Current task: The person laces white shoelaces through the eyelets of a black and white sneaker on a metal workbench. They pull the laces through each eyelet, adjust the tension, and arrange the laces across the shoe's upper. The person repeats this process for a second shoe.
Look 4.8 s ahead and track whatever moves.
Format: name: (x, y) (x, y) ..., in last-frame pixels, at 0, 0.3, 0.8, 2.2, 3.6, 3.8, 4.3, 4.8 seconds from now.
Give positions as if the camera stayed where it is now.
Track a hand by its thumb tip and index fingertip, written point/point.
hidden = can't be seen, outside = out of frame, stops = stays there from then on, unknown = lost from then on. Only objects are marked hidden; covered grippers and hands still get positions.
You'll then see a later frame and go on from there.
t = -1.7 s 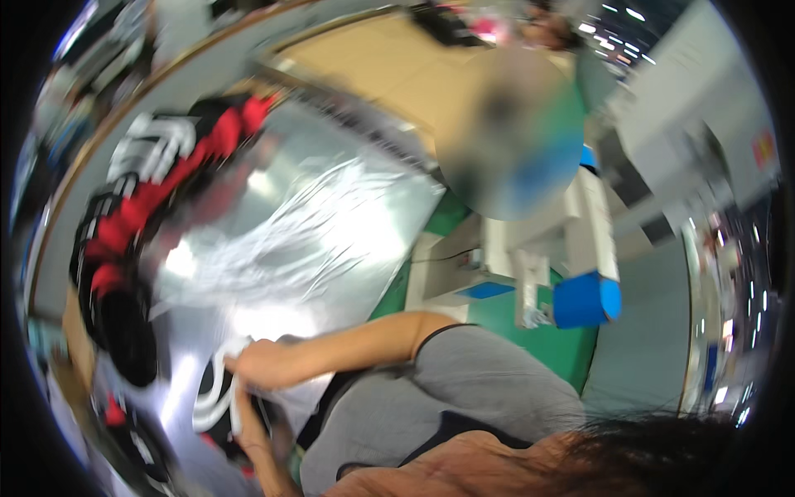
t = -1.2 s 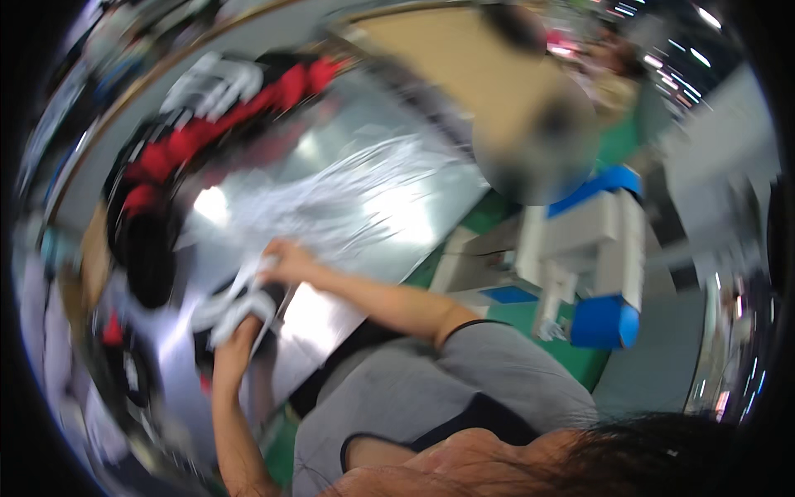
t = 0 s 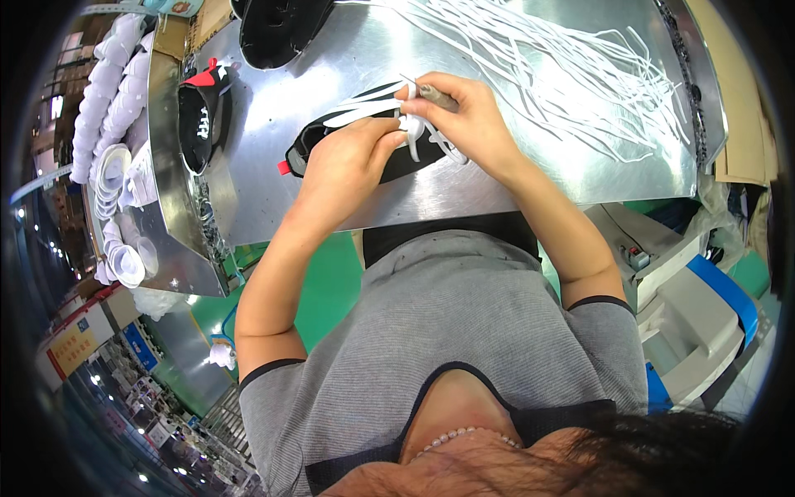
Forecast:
black and white sneaker upper: (379, 130) (380, 131) (381, 130) (370, 142) (406, 140) (401, 138) (404, 149) (402, 151)
white shoelace: (412, 127) (413, 105) (415, 108) (421, 177) (437, 153) (441, 133) (441, 150) (439, 166)
small lacing awl: (435, 96) (434, 81) (443, 143) (474, 108) (509, 104) (493, 143) (473, 128) (477, 158)
left hand: (403, 138)/(397, 127) (409, 135)/(396, 135) (410, 124)/(397, 127) (391, 162)/(393, 162) (409, 175)/(404, 165) (430, 138)/(429, 129) (420, 129)/(419, 146) (428, 149)/(419, 147)
right hand: (405, 106)/(404, 97) (409, 87)/(417, 72) (436, 146)/(446, 142) (435, 137)/(457, 111) (490, 106)/(497, 103) (462, 145)/(454, 125) (441, 142)/(444, 128) (454, 152)/(463, 148)

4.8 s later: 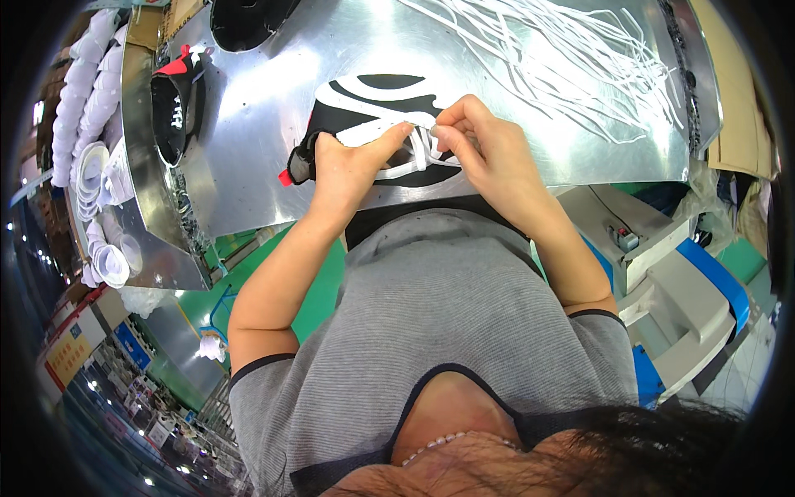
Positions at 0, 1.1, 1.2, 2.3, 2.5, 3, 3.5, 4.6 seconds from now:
black and white sneaker upper: (383, 130) (389, 138) (389, 138) (383, 106) (380, 102) (383, 99) (374, 98) (395, 132)
white shoelace: (422, 145) (398, 124) (380, 122) (422, 100) (422, 99) (419, 100) (406, 96) (420, 131)
small lacing awl: (462, 137) hidden hidden hidden hidden (430, 129) hidden (436, 70)
left hand: (410, 127)/(400, 125) (306, 176)/(299, 163) (258, 183)/(246, 170) (392, 138)/(387, 132) (391, 128)/(380, 117) (400, 133)/(388, 120) (395, 137)/(392, 127) (401, 166)/(396, 151)
right hand: (438, 130)/(447, 127) (419, 83)/(423, 65) (420, 82)/(424, 64) (441, 42)/(440, 27) (438, 124)/(442, 107) (420, 134)/(428, 125) (406, 120)/(415, 111) (407, 81)/(401, 71)

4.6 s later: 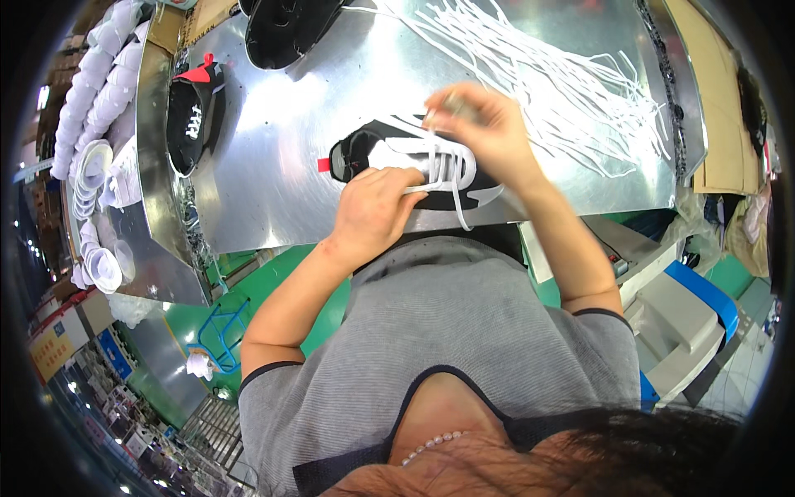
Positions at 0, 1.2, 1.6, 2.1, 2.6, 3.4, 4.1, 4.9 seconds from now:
black and white sneaker upper: (416, 164) (408, 163) (413, 138) (418, 128) (414, 118) (413, 130) (418, 134) (410, 145)
white shoelace: (445, 165) (441, 170) (447, 142) (445, 128) (446, 140) (443, 128) (453, 137) (445, 158)
small lacing awl: (462, 111) hidden (488, 161) (484, 203) (465, 220) hidden hidden (458, 132)
left hand: (419, 196)/(417, 181) (398, 155)/(385, 129) (406, 165)/(376, 120) (434, 150)/(431, 130) (424, 150)/(426, 131) (435, 151)/(422, 136) (443, 171)/(438, 161) (431, 177)/(434, 171)
right hand: (436, 119)/(431, 109) (456, 160)/(464, 145) (458, 166)/(474, 160) (460, 205)/(464, 203) (443, 226)/(440, 219) (465, 152)/(474, 138) (453, 158)/(464, 155) (443, 143)/(439, 130)

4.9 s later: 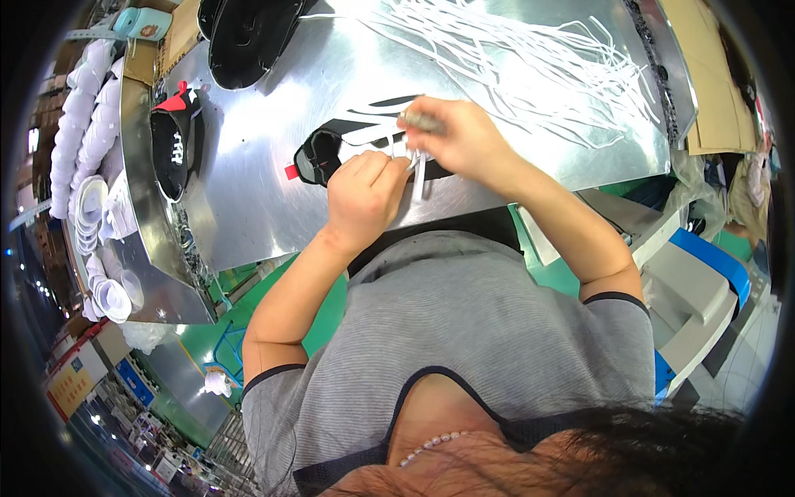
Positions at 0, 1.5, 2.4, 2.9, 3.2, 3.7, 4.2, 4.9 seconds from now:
white shoelace: (414, 152) (396, 152) (401, 152) (402, 145) (396, 156) (403, 138) (400, 141) (408, 132)
small lacing awl: (424, 123) hidden hidden (441, 114) (417, 158) (436, 176) (440, 150) (446, 129)
left hand: (405, 172)/(406, 166) (385, 146)/(362, 121) (378, 149)/(370, 117) (383, 159)/(369, 124) (396, 155)/(380, 118) (372, 138)/(363, 112) (391, 181)/(378, 166) (402, 174)/(397, 157)
right hand: (409, 136)/(404, 124) (414, 144)/(417, 127) (418, 133)/(424, 116) (414, 111)/(414, 104) (414, 153)/(399, 144) (411, 178)/(406, 167) (405, 157)/(406, 159) (409, 164)/(421, 160)

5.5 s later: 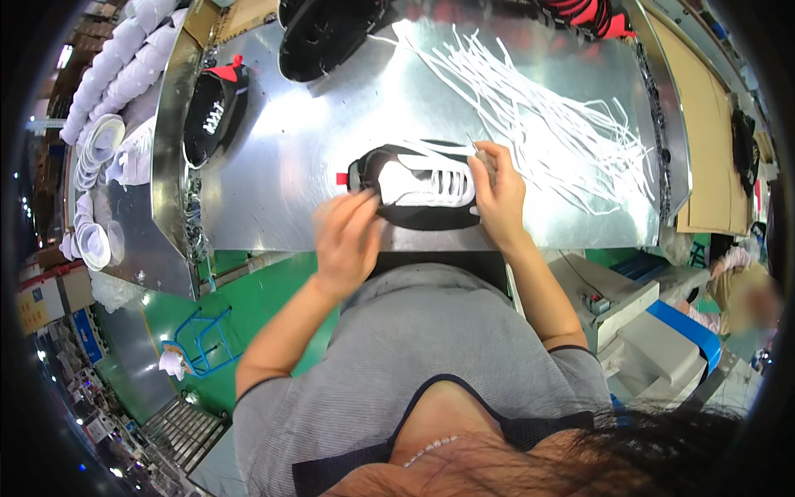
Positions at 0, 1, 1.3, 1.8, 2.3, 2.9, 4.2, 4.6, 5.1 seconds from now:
black and white sneaker upper: (420, 184) (208, 90) stops
white shoelace: (445, 184) (205, 91) stops
black and white sneaker upper: (323, 41) (323, 41) (321, 30) (351, 145) (362, 162) (365, 150) (378, 138) (375, 120) (429, 123)
white shoelace: hidden (438, 44) (516, 146) (451, 213) (404, 184) (410, 197) (406, 128) (434, 138) (479, 156)
small lacing awl: (482, 159) (454, 42) (461, 83) (471, 187) (421, 145) (422, 162) hidden hidden hidden
left hand: (374, 221)/(372, 199) (254, 70)/(232, 60) (285, 70)/(271, 73) (386, 154)/(378, 136) (370, 131)/(399, 153) (390, 150)/(399, 151) (379, 174)/(383, 155) (407, 167)/(410, 161) (439, 152)/(442, 136)
right hand: (469, 161)/(476, 148) (429, 48)/(433, 44) (611, 114)/(641, 115) (455, 194)/(452, 195) (400, 143)/(396, 148) (406, 162)/(414, 156) (408, 122)/(432, 102) (416, 152)/(421, 166) (517, 209)/(513, 203)

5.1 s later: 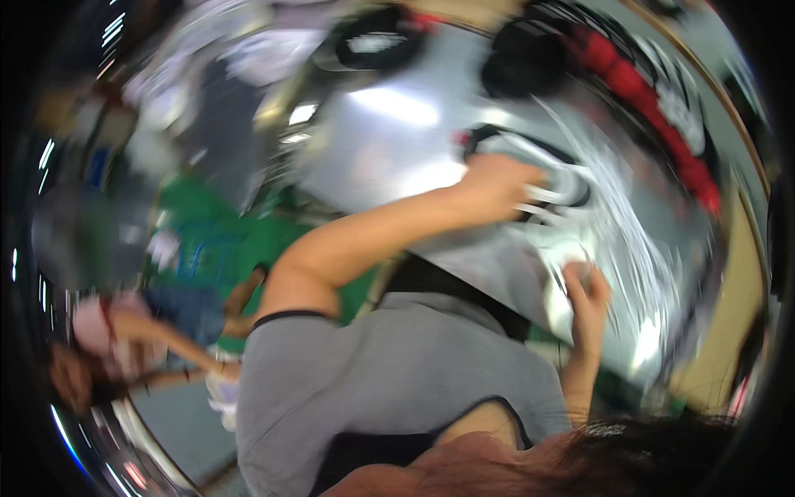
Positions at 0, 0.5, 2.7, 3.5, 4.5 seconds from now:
black and white sneaker upper: (528, 171) (497, 171) (476, 156) (485, 176) (509, 185)
white shoelace: (553, 217) (517, 184) (523, 202) (484, 219) (509, 206)
small lacing awl: hidden (545, 178) hidden (549, 196) (567, 213)
left hand: (526, 199)/(533, 187) (501, 193)/(497, 181) (491, 189)/(488, 184) (487, 180)/(485, 180) (491, 176)/(490, 173)
right hand: (563, 273)/(560, 267) (525, 171)/(525, 167) (581, 198)/(579, 191) (525, 185)/(539, 186) (552, 202)/(559, 200)

